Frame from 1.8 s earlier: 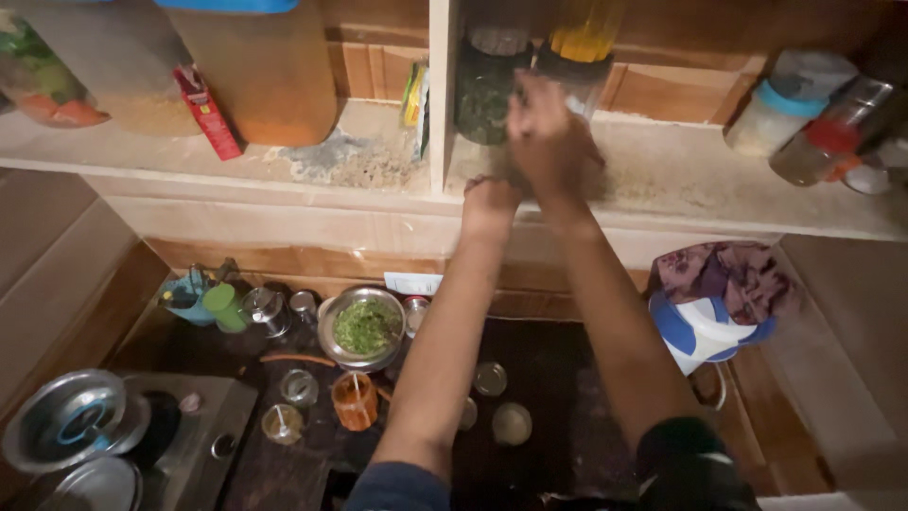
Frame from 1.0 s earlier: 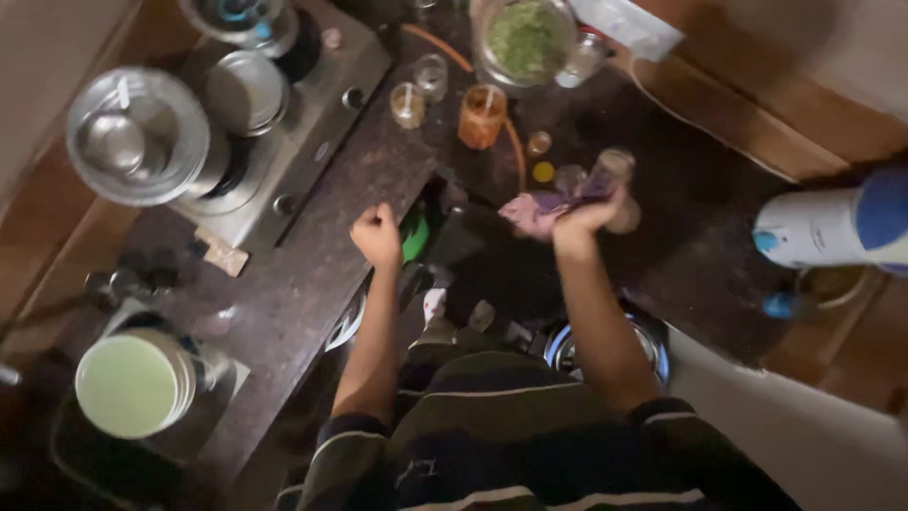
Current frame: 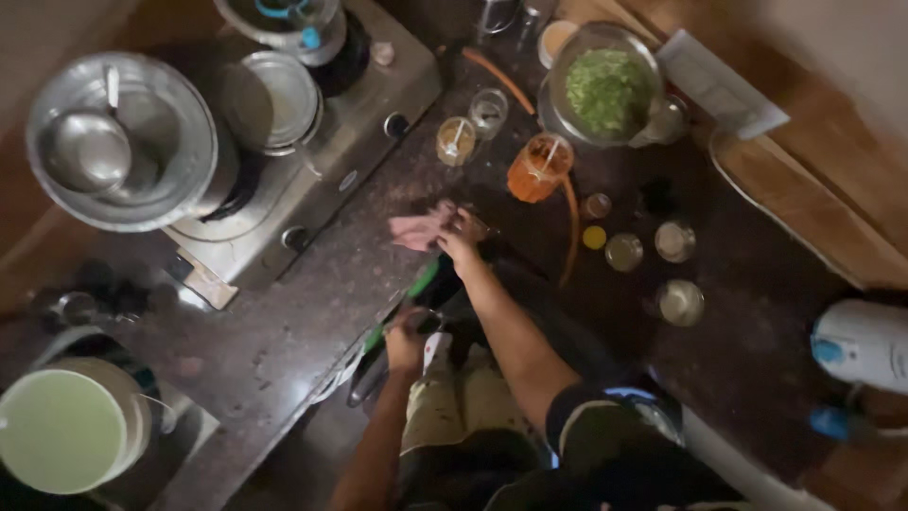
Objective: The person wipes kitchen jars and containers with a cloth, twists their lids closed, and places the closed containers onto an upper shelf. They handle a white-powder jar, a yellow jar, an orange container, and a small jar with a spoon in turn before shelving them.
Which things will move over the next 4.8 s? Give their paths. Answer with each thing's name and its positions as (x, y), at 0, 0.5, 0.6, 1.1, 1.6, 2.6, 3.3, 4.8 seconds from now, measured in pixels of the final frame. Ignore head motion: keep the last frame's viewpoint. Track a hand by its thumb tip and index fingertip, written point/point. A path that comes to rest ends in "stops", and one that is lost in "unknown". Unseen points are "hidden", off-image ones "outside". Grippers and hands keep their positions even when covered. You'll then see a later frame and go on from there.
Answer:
pink and purple floral cloth: (423, 227) (402, 194) stops
clear jar of orange powder: (539, 168) (540, 145) (543, 147) (487, 170) (419, 197) (427, 305) (519, 426) (527, 425)
dark brown round jar lid: hidden (521, 192) (521, 192) (515, 183) (510, 173) (461, 372) outside outside
left hand: (418, 327)/(427, 305) (429, 306)/(426, 290) (438, 296)/(435, 281) (499, 204)/(458, 150) (445, 217)/(388, 186) (472, 382)/(341, 235) (565, 510)/(440, 365) (574, 504)/(465, 368)
right hand: (429, 216)/(451, 191) (518, 137)/(585, 117) (528, 137)/(584, 120) (488, 191)/(502, 128) (497, 191)/(531, 154) (529, 346)/(577, 278) outside/(673, 315) outside/(550, 331)

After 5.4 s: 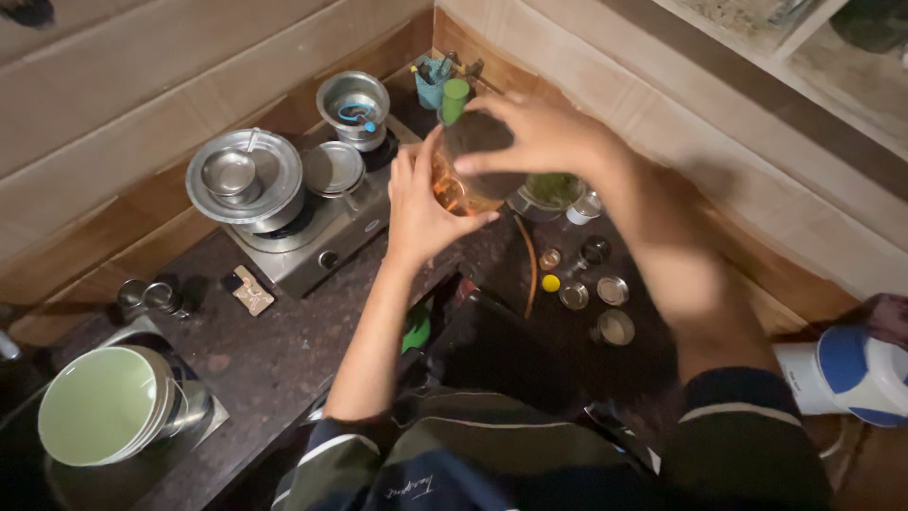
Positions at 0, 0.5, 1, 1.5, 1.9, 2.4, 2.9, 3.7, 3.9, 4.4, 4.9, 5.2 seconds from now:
pink and purple floral cloth: (413, 254) (413, 254) (413, 254) (413, 254) (413, 254) (413, 254) (413, 254) (413, 254) (413, 254) (406, 269) (427, 252) (462, 264)
clear jar of orange powder: (465, 177) (443, 174) (449, 192) (467, 210) (478, 218) (476, 212) (482, 221) (414, 236) (379, 242) (363, 253) (379, 234) (400, 215)
dark brown round jar lid: (482, 149) (456, 147) (463, 169) (484, 191) (496, 198) (492, 192) (494, 202) (411, 205) (370, 216) (344, 231) (361, 206) (380, 175)
left hand: (494, 219)/(439, 126) (474, 214)/(416, 127) (479, 234)/(429, 143) (491, 253)/(452, 160) (499, 257)/(459, 165) (497, 257)/(461, 162) (510, 260)/(462, 174) (439, 249)/(372, 203) (402, 251)/(339, 225) (375, 257)/(325, 241) (386, 239)/(345, 216) (393, 214)/(367, 187)
right hand: (465, 178)/(470, 111) (459, 187)/(435, 111) (464, 213)/(441, 135) (482, 227)/(463, 157) (497, 248)/(464, 159) (483, 240)/(474, 146) (495, 250)/(476, 167) (463, 183)/(457, 168) (432, 239)/(429, 237) (423, 270)/(414, 257) (418, 265)/(418, 249) (466, 239)/(468, 230)

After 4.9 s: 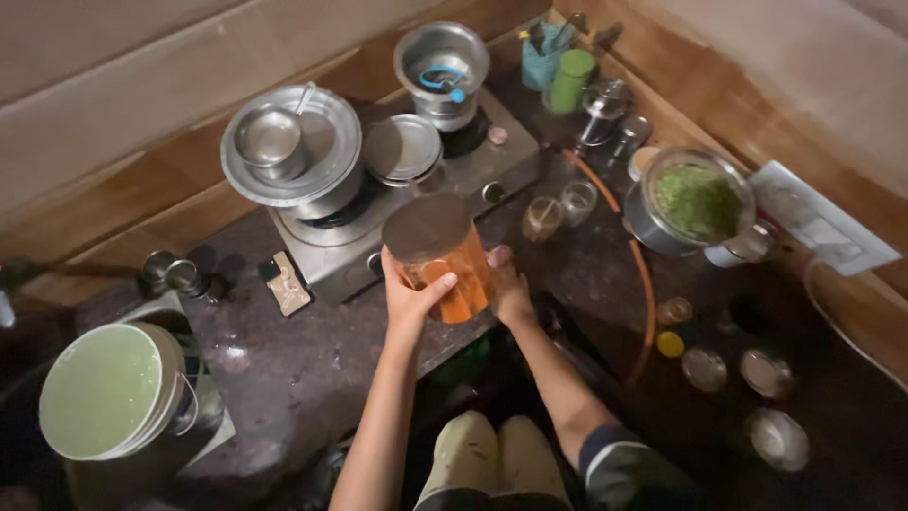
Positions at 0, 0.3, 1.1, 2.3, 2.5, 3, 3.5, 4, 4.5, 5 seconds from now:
clear jar of orange powder: (444, 267) (477, 262) (715, 335) (872, 466) outside outside outside (891, 430) (869, 494) (905, 500)
dark brown round jar lid: (427, 227) (458, 201) (766, 215) outside outside outside outside outside outside outside
left hand: (453, 277)/(405, 235) (468, 264)/(438, 213) (724, 338)/(674, 217) outside/(845, 308) outside/(878, 317) outside/(896, 303) outside/(865, 239) (903, 461)/(802, 242) outside/(792, 285) outside/(821, 273)
right hand: (485, 287)/(487, 267) (559, 292)/(563, 279) (742, 473)/(778, 395) outside outside outside outside outside outside outside

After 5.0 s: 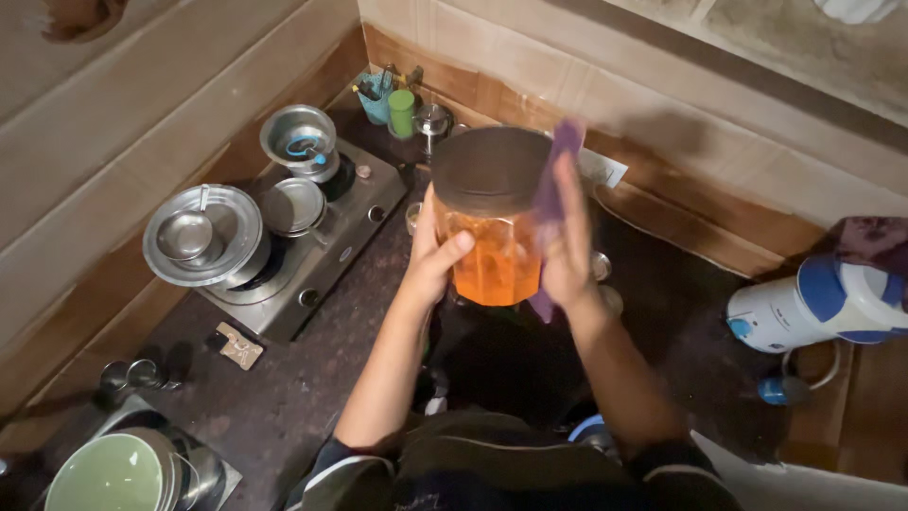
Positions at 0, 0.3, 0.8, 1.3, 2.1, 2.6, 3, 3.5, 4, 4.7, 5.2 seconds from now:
pink and purple floral cloth: (553, 199) (556, 249) (501, 243) (490, 268) (552, 251) (580, 245) (587, 224) (539, 214) (569, 235) (557, 279) (539, 263)
clear jar of orange powder: (492, 230) (504, 217) (499, 197) (485, 198) (511, 224) (523, 230) (525, 229) (492, 219) (512, 233) (515, 229) (500, 213)
dark brown round jar lid: (492, 168) (507, 147) (502, 143) (481, 150) (517, 160) (524, 165) (534, 169) (504, 159) (516, 169) (525, 169) (513, 151)
left hand: (469, 238)/(455, 169) (481, 202)/(458, 141) (505, 219)/(447, 159) (486, 215)/(437, 165) (511, 230)/(466, 184) (495, 231)/(477, 176) (538, 249)/(475, 173) (509, 240)/(455, 171) (507, 245)/(465, 167) (520, 252)/(461, 159) (511, 241)/(436, 157)
right hand: (559, 228)/(560, 166) (571, 198)/(538, 177) (499, 273)/(522, 224) (495, 290)/(517, 241) (554, 262)/(575, 207) (585, 222)/(568, 189) (575, 233)/(585, 191) (533, 253)/(554, 205) (585, 210)/(577, 163) (588, 233)/(583, 183) (577, 202)/(574, 162)

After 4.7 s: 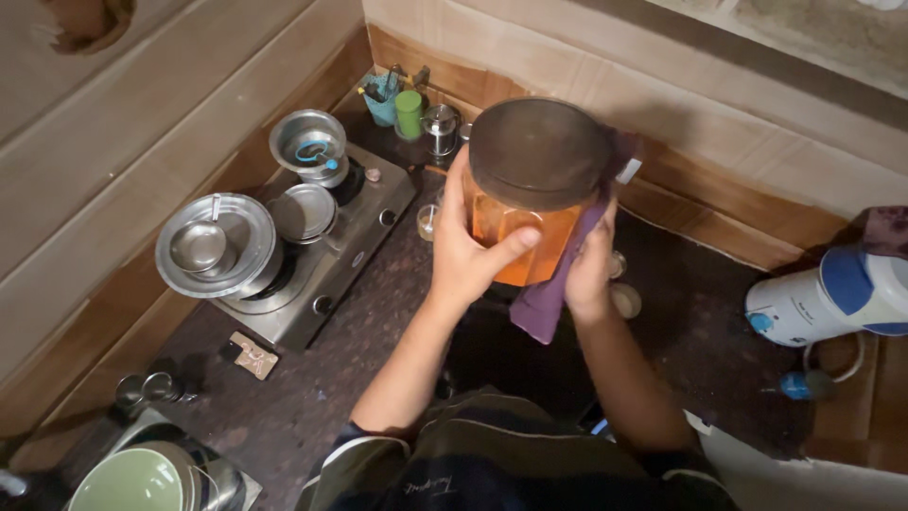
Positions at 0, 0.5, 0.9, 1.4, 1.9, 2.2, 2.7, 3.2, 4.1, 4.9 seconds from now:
pink and purple floral cloth: (570, 263) (551, 247) (517, 218) (506, 217) (529, 293) (592, 266) (571, 263) (555, 266) (549, 277) (571, 206)
clear jar of orange powder: (529, 210) (514, 194) (455, 207) (444, 211) (495, 219) (548, 226) (564, 203) (546, 195) (547, 202) (515, 227)
dark brown round jar lid: (538, 149) (526, 131) (450, 142) (436, 148) (493, 148) (562, 165) (569, 157) (545, 150) (549, 161) (527, 179)
left hand: (535, 233)/(472, 143) (526, 222)/(447, 141) (481, 221)/(384, 156) (446, 234)/(377, 155) (467, 214)/(446, 148) (552, 249)/(516, 163) (582, 222)/(523, 159) (571, 207)/(498, 159) (576, 220)/(496, 167) (542, 244)/(483, 161)
right hand: (601, 213)/(593, 166) (589, 184)/(583, 144) (531, 198)/(552, 163) (515, 199)/(511, 152) (550, 264)/(563, 211) (599, 261)/(628, 205) (573, 287)/(573, 260) (562, 274)/(562, 257) (548, 268)/(549, 269) (600, 135)/(603, 124)

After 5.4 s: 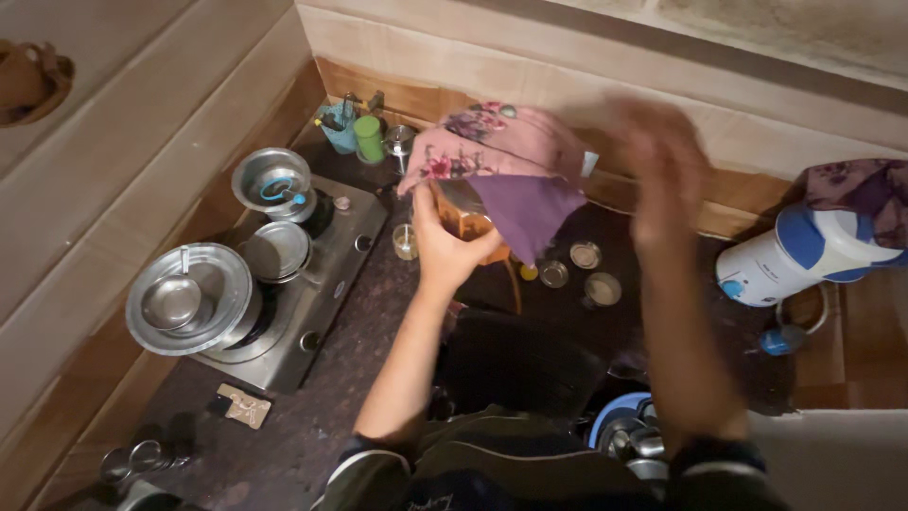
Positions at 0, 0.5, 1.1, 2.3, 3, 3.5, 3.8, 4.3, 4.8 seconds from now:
pink and purple floral cloth: (499, 168) (482, 149) (510, 149) (521, 170) (538, 213) (538, 181) (542, 196) (539, 146) (553, 146)
clear jar of orange powder: (472, 220) (462, 202) (485, 195) (496, 223) (497, 228) (513, 228) (490, 205) (493, 205) (506, 198)
dark brown round jar lid: (463, 190) (448, 175) (492, 176) (517, 196) (505, 174) (526, 206) (479, 147) (472, 134) (498, 129)
left hand: (504, 223)/(444, 178) (491, 205)/(427, 163) (526, 209)/(458, 152) (532, 250)/(473, 177) (528, 257)/(481, 161) (536, 255)/(482, 164) (480, 212)/(436, 146) (467, 200)/(439, 140) (524, 193)/(446, 137)
right hand: (642, 151)/(628, 130) (603, 357)/(605, 360) (587, 191)/(582, 131) (538, 159)/(525, 142) (578, 217)/(557, 208) (570, 177)/(551, 147) (549, 221)/(531, 190) (554, 163)/(539, 117) (565, 163)/(560, 127)

